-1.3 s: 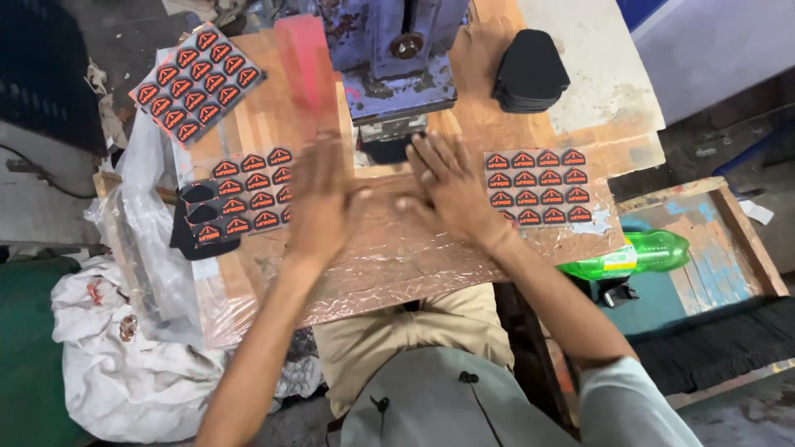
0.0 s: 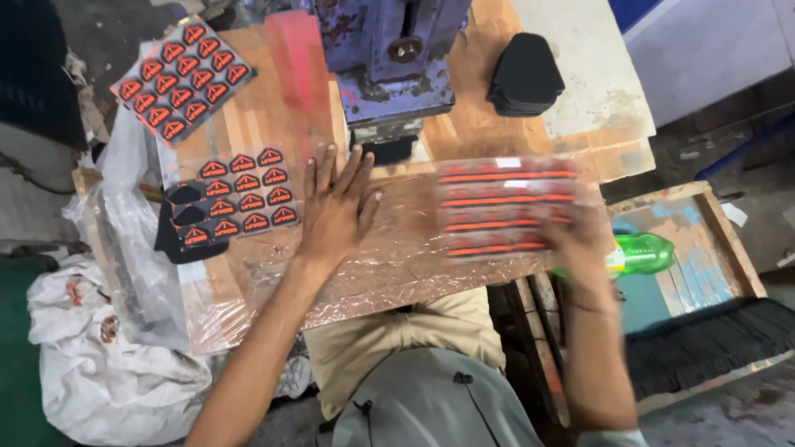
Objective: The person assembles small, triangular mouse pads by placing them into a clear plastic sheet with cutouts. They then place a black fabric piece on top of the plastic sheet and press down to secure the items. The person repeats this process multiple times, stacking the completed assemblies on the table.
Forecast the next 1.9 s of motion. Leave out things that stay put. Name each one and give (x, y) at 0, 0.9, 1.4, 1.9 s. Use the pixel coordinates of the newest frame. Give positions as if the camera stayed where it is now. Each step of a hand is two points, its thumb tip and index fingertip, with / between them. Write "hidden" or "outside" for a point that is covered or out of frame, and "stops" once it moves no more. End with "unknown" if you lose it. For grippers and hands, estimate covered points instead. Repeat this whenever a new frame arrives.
clear sheet of orange and black logo patches: (509, 207) (435, 158) (436, 155) (471, 132)
partly used sheet of orange and black logo patches: (234, 197) (234, 197) (236, 195) (379, 216)
small stack of black fabric pieces: (186, 236) (186, 236) (186, 236) (327, 235)
left hand: (380, 196)/(369, 156) (385, 195)/(379, 154) (314, 199)/(281, 152) (348, 251)/(325, 208)
right hand: (541, 217)/(556, 191) (456, 152)/(459, 133) (482, 175)/(491, 143) (440, 204)/(443, 151)

